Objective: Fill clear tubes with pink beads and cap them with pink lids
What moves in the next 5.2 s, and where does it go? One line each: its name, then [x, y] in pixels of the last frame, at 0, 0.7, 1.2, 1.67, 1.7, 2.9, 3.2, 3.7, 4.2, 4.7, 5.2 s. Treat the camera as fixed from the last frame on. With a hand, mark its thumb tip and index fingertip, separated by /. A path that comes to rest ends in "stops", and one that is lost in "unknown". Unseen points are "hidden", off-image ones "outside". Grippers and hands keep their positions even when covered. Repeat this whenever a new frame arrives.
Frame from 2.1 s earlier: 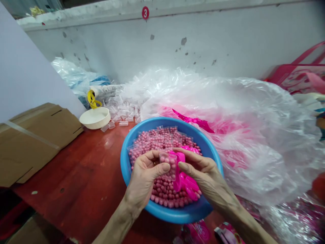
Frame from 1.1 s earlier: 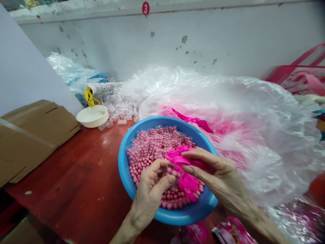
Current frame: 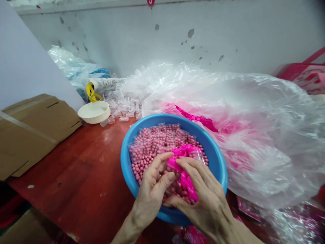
clear tube of pink beads: [170, 174] [170, 174] [172, 178] [175, 177] [176, 178] [171, 173] [174, 179] [196, 159] hidden hidden hidden
pink flip-top lid: [175, 164] [181, 167] [176, 169] [180, 168] [181, 169] [174, 165] [177, 171] [195, 150] hidden hidden hidden
clear tube of pink beads: hidden hidden hidden hidden hidden hidden hidden hidden hidden [172, 162] [178, 173]
pink flip-top lid: hidden hidden hidden hidden hidden hidden hidden hidden hidden [194, 150] [189, 158]
left hand: [176, 170]/[175, 156] [176, 169]/[176, 161] [177, 177]/[178, 156] [182, 178]/[183, 157] [184, 180]/[184, 158] [181, 175]/[174, 154] [182, 180]/[175, 156] [161, 160]/[160, 155] [166, 159]/[174, 156] [177, 164]/[178, 165] [186, 180]/[184, 175]
right hand: [166, 190]/[175, 161] [190, 174]/[191, 158] [170, 185]/[172, 164] [174, 187]/[174, 166] [176, 189]/[175, 167] [170, 190]/[171, 158] [180, 189]/[174, 168] [203, 155]/[199, 143] [183, 154]/[173, 151] [191, 148]/[188, 153] [191, 156]/[185, 157]

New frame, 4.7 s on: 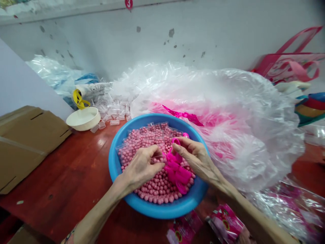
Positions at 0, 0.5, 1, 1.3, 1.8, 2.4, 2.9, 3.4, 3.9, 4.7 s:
clear tube of pink beads: [158, 159] [161, 169] [156, 170] [155, 173] [155, 177] [153, 177] [154, 180] [156, 182] [156, 178] [157, 181]
pink flip-top lid: [176, 146] [170, 154] [162, 165] [161, 167] [159, 171] [159, 173] [158, 175] [163, 178] [160, 173] [160, 176]
left hand: [162, 162]/[163, 162] [168, 175]/[167, 171] [162, 174]/[162, 177] [163, 180]/[164, 178] [162, 179]/[160, 185] [163, 181]/[162, 187] [165, 186]/[164, 186] [166, 190]/[165, 191] [165, 185]/[164, 184] [167, 187]/[167, 189]
right hand: [172, 145]/[171, 150] [171, 152]/[168, 153] [174, 170]/[157, 159] [175, 172]/[159, 165] [167, 174]/[160, 174] [162, 174]/[158, 168] [161, 175]/[160, 174] [163, 181]/[165, 182] [163, 173]/[163, 172] [162, 177]/[162, 177]

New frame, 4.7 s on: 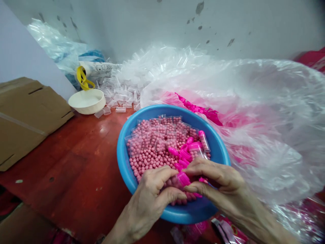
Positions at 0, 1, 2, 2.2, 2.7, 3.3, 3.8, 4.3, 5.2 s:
clear tube of pink beads: [173, 182] [171, 177] [167, 174] [169, 176] [170, 176] [170, 174] [171, 172] [172, 178] [172, 176]
pink flip-top lid: [183, 179] [194, 172] [181, 168] [182, 168] [184, 165] [182, 165] [188, 164] [186, 172] [180, 168]
left hand: [185, 190]/[185, 192] [184, 183]/[186, 176] [196, 184]/[196, 169] [190, 180]/[195, 169] [186, 182]/[185, 179] [180, 176]/[183, 167] [177, 175]/[179, 163] [183, 182]/[188, 183] [173, 177]/[181, 179]
right hand: [187, 182]/[186, 181] [199, 170]/[189, 161] [188, 173]/[168, 162] unknown

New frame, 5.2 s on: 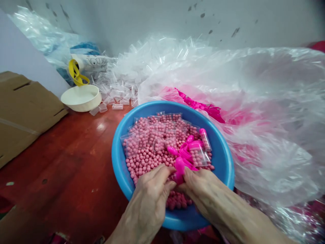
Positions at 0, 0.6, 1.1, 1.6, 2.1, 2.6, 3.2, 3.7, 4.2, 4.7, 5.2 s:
clear tube of pink beads: [171, 178] [159, 168] [167, 174] [162, 169] [161, 167] [174, 164] hidden hidden hidden [209, 162] [209, 162]
pink flip-top lid: [179, 170] [163, 156] [173, 164] [166, 158] [163, 155] [182, 153] hidden hidden hidden [209, 155] [209, 155]
clear tube of pink beads: hidden hidden hidden hidden hidden hidden hidden hidden [185, 165] [170, 167] [169, 169]
left hand: [172, 180]/[180, 182] [164, 166]/[168, 155] [168, 163]/[168, 155] [163, 160]/[164, 147] [164, 158]/[164, 146] [163, 159]/[165, 147] [142, 151]/[142, 145] [157, 153]/[163, 151] [167, 160]/[170, 155] [180, 174]/[176, 174] [177, 176]/[183, 167]

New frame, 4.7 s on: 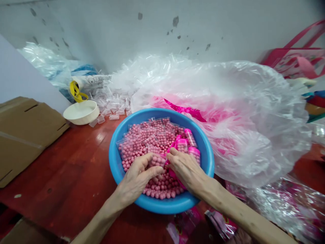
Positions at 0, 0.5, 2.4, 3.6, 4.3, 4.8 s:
clear tube of pink beads: [157, 161] [156, 163] [157, 166] [158, 174] [155, 170] [155, 169]
pink flip-top lid: hidden [170, 149] [162, 159] [163, 170] [165, 164] [157, 162]
left hand: [164, 167]/[162, 167] [162, 168]/[168, 160] [162, 169]/[162, 175] [165, 178]/[165, 187] [162, 169]/[162, 175] [160, 169]/[160, 179]

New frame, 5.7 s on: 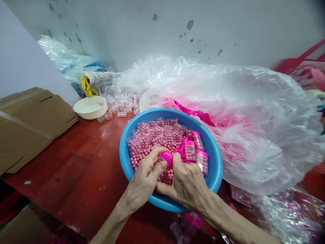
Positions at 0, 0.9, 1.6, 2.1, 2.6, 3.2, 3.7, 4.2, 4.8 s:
clear tube of pink beads: [164, 167] [192, 154] hidden hidden hidden hidden [185, 155] hidden hidden
pink flip-top lid: [167, 159] [194, 145] [188, 147] [184, 148] [184, 148] [184, 148] [184, 148] hidden hidden
clear tube of pink beads: hidden hidden hidden hidden [156, 145] [161, 152] [158, 155] [162, 159] [162, 159]
pink flip-top lid: hidden hidden hidden hidden hidden hidden [172, 168] [186, 147] [182, 148]
left hand: [168, 161]/[171, 152] [162, 152]/[164, 150] [157, 153]/[158, 150] [162, 156]/[165, 154] [150, 151]/[150, 147] [172, 163]/[170, 149] [168, 158]/[163, 152] [171, 161]/[172, 156] [174, 163]/[175, 153]
right hand: [154, 176]/[168, 165] [186, 159]/[199, 148] [179, 153]/[174, 148] [183, 168]/[168, 158] [163, 150]/[155, 144] [161, 155]/[157, 152] [190, 177]/[180, 172] [180, 155]/[181, 152] [176, 150]/[175, 145]

